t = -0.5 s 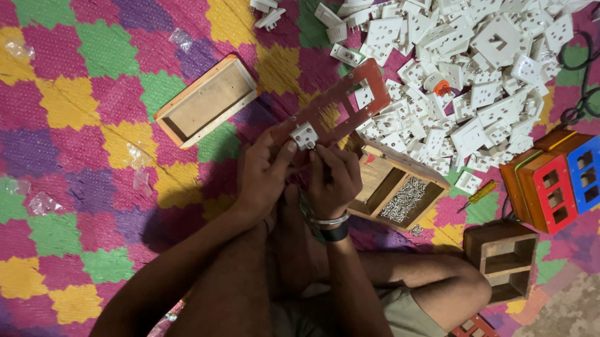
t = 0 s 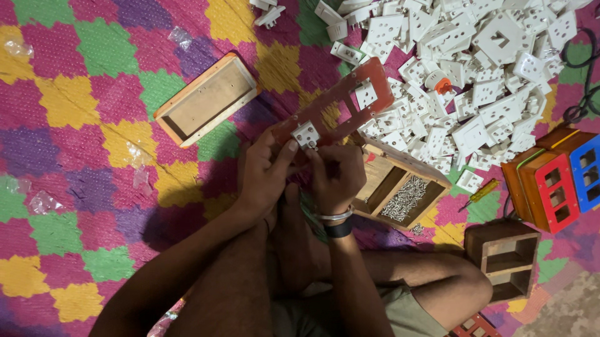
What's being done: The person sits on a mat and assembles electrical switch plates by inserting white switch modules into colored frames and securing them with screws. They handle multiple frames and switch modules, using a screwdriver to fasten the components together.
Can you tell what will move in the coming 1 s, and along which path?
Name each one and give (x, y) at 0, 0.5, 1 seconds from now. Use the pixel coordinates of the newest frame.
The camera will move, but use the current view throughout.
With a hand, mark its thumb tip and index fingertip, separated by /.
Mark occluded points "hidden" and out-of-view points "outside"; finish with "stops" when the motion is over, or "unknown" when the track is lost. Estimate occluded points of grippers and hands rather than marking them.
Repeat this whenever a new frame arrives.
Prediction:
right hand: (310, 149)/(326, 146) (290, 191)/(290, 180) (302, 182)/(321, 146)

